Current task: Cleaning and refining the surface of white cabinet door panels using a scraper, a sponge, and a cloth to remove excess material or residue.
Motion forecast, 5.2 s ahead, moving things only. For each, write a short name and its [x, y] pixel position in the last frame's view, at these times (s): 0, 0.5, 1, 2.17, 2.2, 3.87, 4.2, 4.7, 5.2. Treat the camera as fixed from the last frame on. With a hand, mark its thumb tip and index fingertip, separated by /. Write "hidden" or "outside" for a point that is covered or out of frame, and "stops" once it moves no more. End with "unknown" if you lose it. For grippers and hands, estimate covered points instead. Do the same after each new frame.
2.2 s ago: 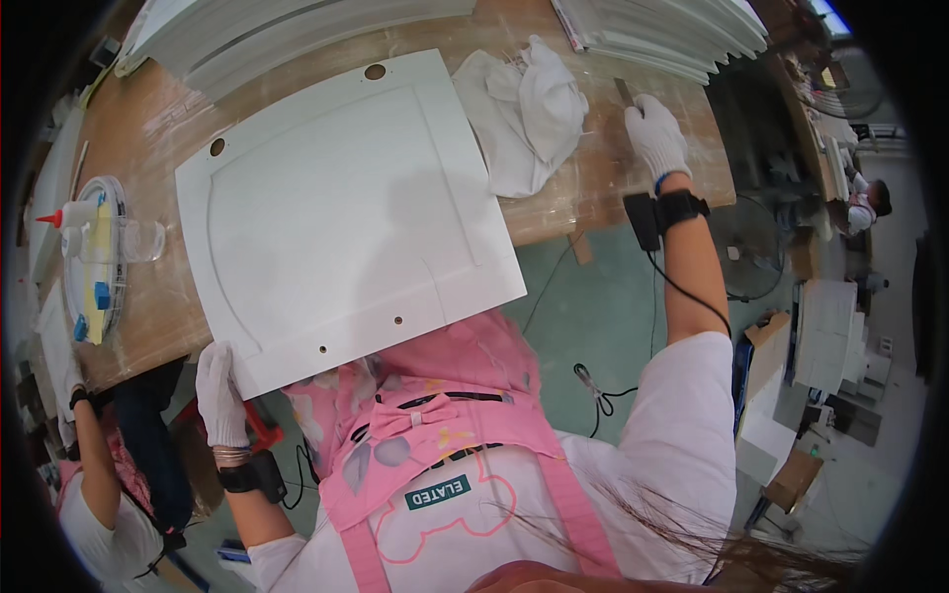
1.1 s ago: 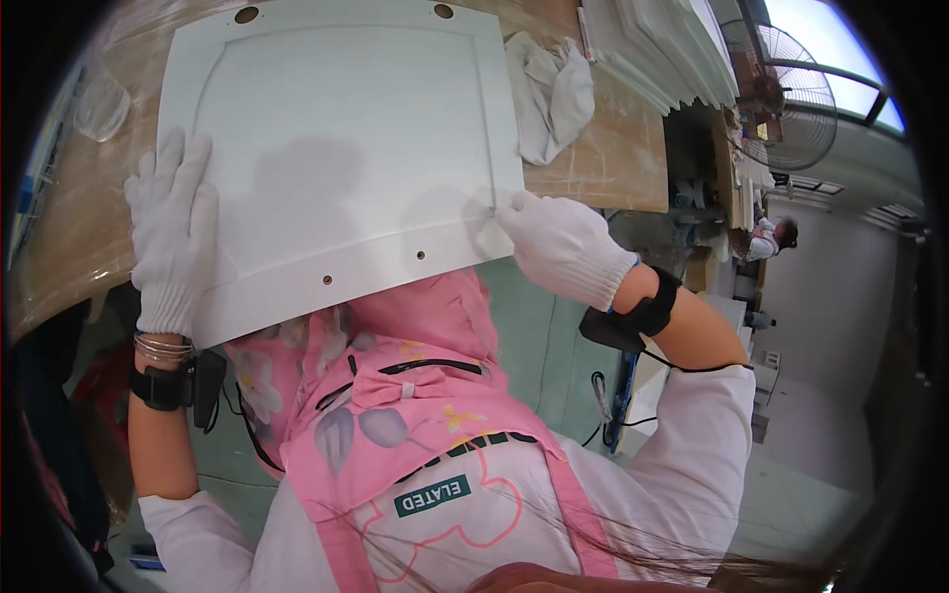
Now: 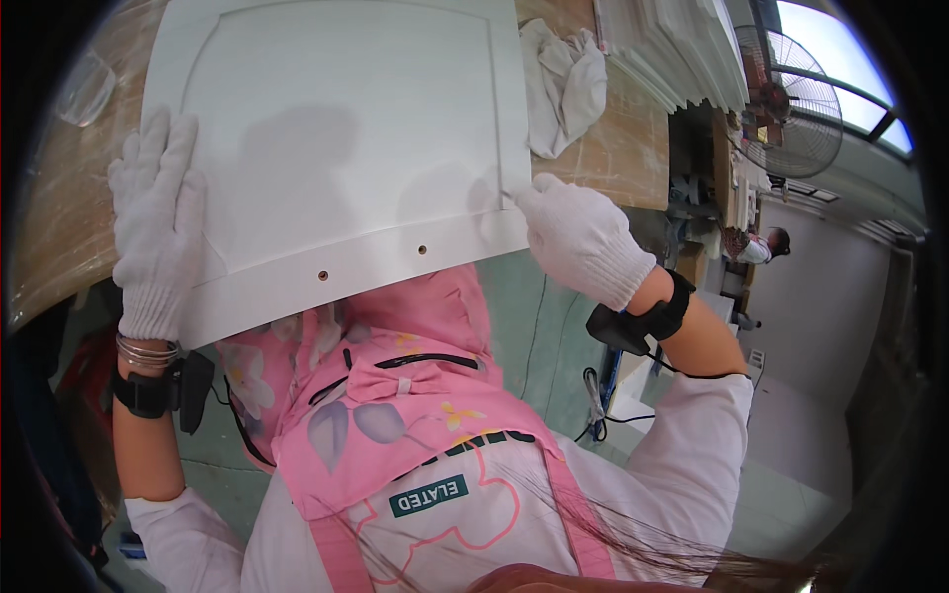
right hand: [538, 226]/[526, 207] [538, 221]/[524, 199] [535, 224]/[525, 207] [544, 229]/[525, 201] [544, 230]/[526, 201] [558, 199]/[549, 193] [547, 206]/[542, 199] [533, 202]/[522, 189] [529, 197]/[507, 198]

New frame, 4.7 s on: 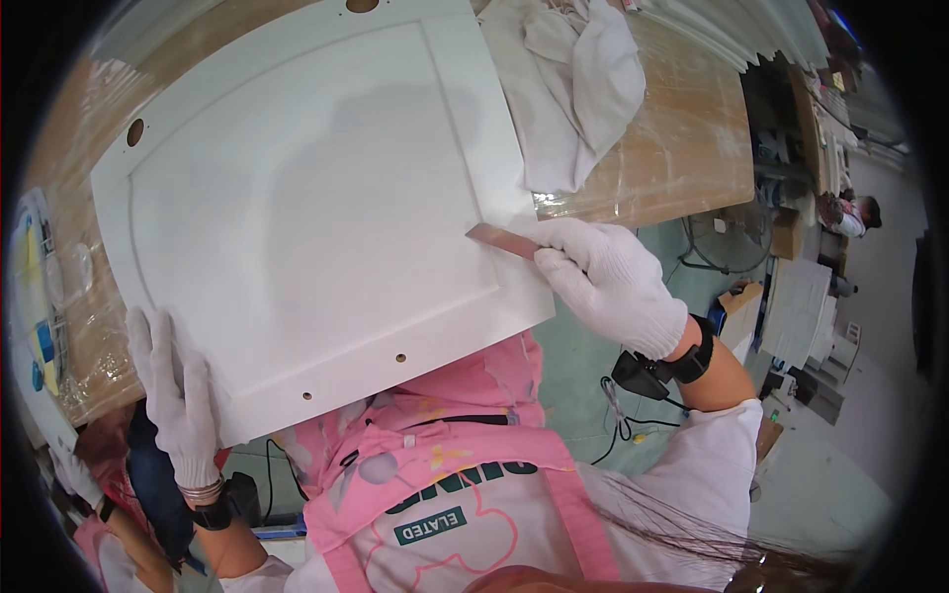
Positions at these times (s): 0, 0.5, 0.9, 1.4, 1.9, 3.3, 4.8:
flat metal scraper blade: [506, 242] [502, 246] [509, 245] [498, 245] [499, 244] [528, 277] [501, 279]
right hand: [541, 265]/[528, 245] [536, 257]/[514, 255] [542, 261]/[526, 258] [536, 258]/[518, 262] [537, 258]/[519, 260] [552, 299]/[538, 276] [524, 329]/[514, 283]

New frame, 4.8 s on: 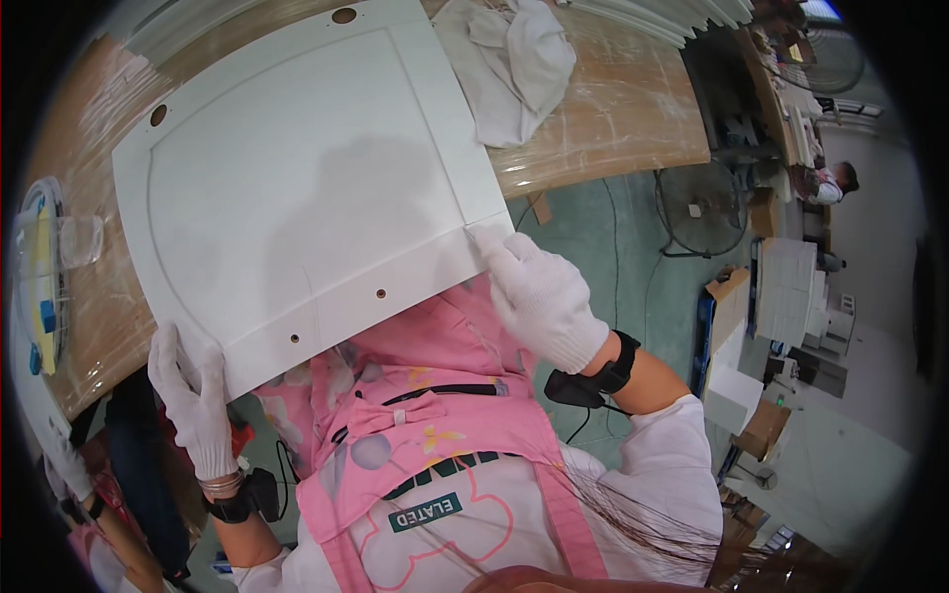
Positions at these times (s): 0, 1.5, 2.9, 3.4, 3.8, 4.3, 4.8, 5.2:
blue block with white tip: hidden [39, 328] [30, 324] [40, 307] [43, 305] [45, 313] [42, 338] [111, 376]
left hand: [205, 358]/[166, 324] [108, 365]/[101, 356] [27, 336]/[24, 319] [42, 307]/[31, 303] [46, 303]/[35, 300] [48, 306]/[37, 307] [39, 353]/[42, 343] [99, 381]/[122, 349]
right hand: [499, 278]/[484, 234] [602, 93]/[592, 93] [619, 91]/[617, 86] [622, 94]/[619, 88] [623, 95]/[621, 89] [622, 88]/[618, 84] [620, 81]/[616, 78] [665, 96]/[657, 78]

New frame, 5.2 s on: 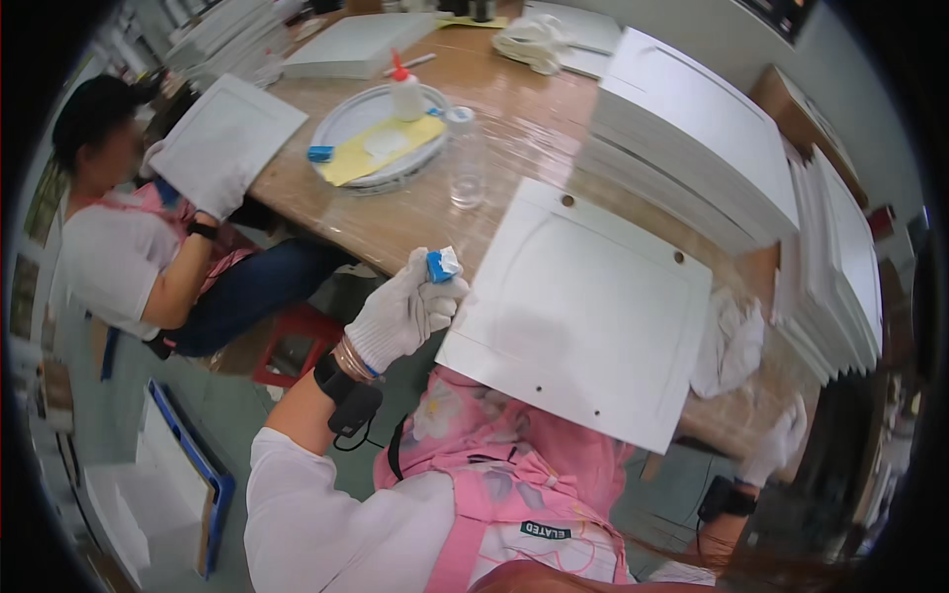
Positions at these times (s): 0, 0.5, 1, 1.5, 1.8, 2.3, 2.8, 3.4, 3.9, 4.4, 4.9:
blue block with white tip: [442, 265] [565, 407] [683, 433] [678, 419] [665, 417] [665, 417] [665, 418] [666, 419] [682, 419] [679, 431] [669, 424]
left hand: [410, 248]/[454, 266] [547, 388]/[559, 414] [415, 300]/[426, 299] [443, 326]/[453, 328] stops
right hand: [783, 410]/[786, 397] [562, 426]/[568, 386] [690, 437]/[682, 410] [670, 434]/[689, 403] [668, 436]/[674, 404] [664, 431]/[673, 405] [663, 434]/[672, 405] [663, 434]/[674, 406] [679, 430]/[696, 406] [682, 441]/[687, 420] [672, 430]/[672, 420]

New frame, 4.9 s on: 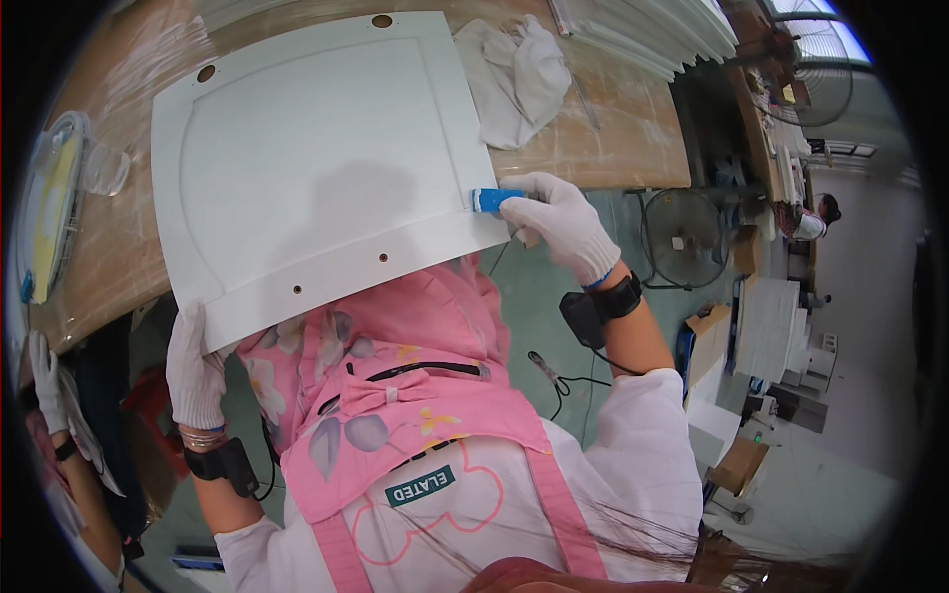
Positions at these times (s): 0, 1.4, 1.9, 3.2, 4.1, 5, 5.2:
blue block with white tip: [497, 200] [509, 178] [520, 159] [502, 32] [498, 38] [507, 45] [517, 47]
left hand: [190, 305]/[202, 289] [200, 307]/[203, 286] [116, 323]/[136, 306] unknown
right hand: [507, 205]/[503, 191] [516, 183]/[509, 173] [535, 160]/[521, 148] [519, 39]/[496, 36] [520, 41]/[499, 36] [533, 50]/[514, 45] [545, 48]/[524, 42]

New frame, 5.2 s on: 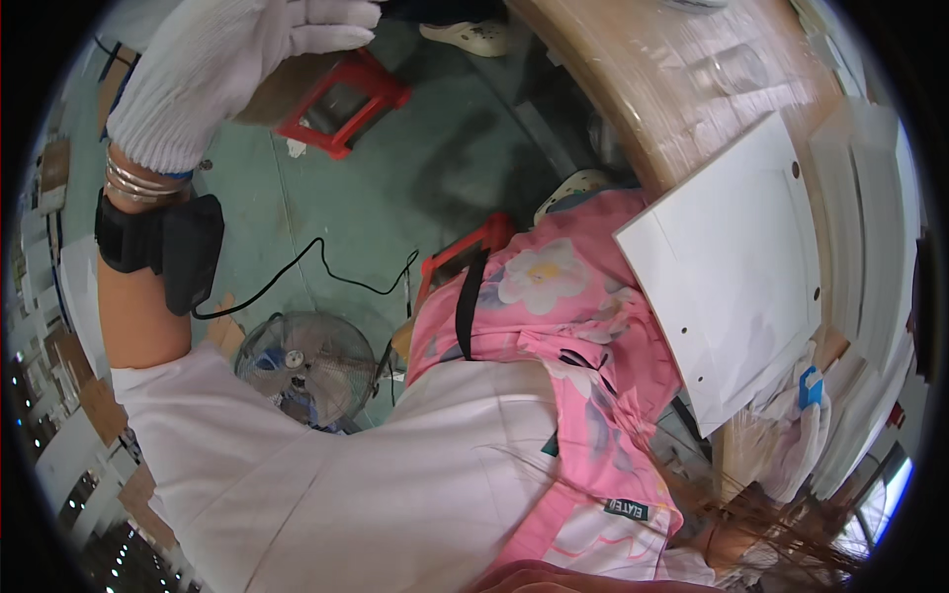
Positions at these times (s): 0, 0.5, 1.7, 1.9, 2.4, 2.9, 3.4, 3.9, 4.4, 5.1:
blue block with white tip: [810, 387] [825, 440] [789, 419] [787, 414] [737, 407] [710, 399] [716, 397] [727, 350] [762, 301] [776, 319]
left hand: outside outside [596, 2]/[593, 12] [599, 43]/[607, 46] [614, 91]/[605, 105] [589, 112]/[588, 121] [584, 115]/[589, 125] [600, 133]/[600, 141] [593, 123]/[595, 137] [585, 121]/[594, 133]
right hand: [813, 404]/[812, 388] [823, 459]/[822, 440] [787, 436]/[787, 418] [785, 428]/[780, 413] [741, 421]/[735, 404] [710, 410]/[715, 399] [715, 406]/[720, 395] [732, 364]/[725, 347] [772, 318]/[747, 302] [783, 334]/[764, 321]

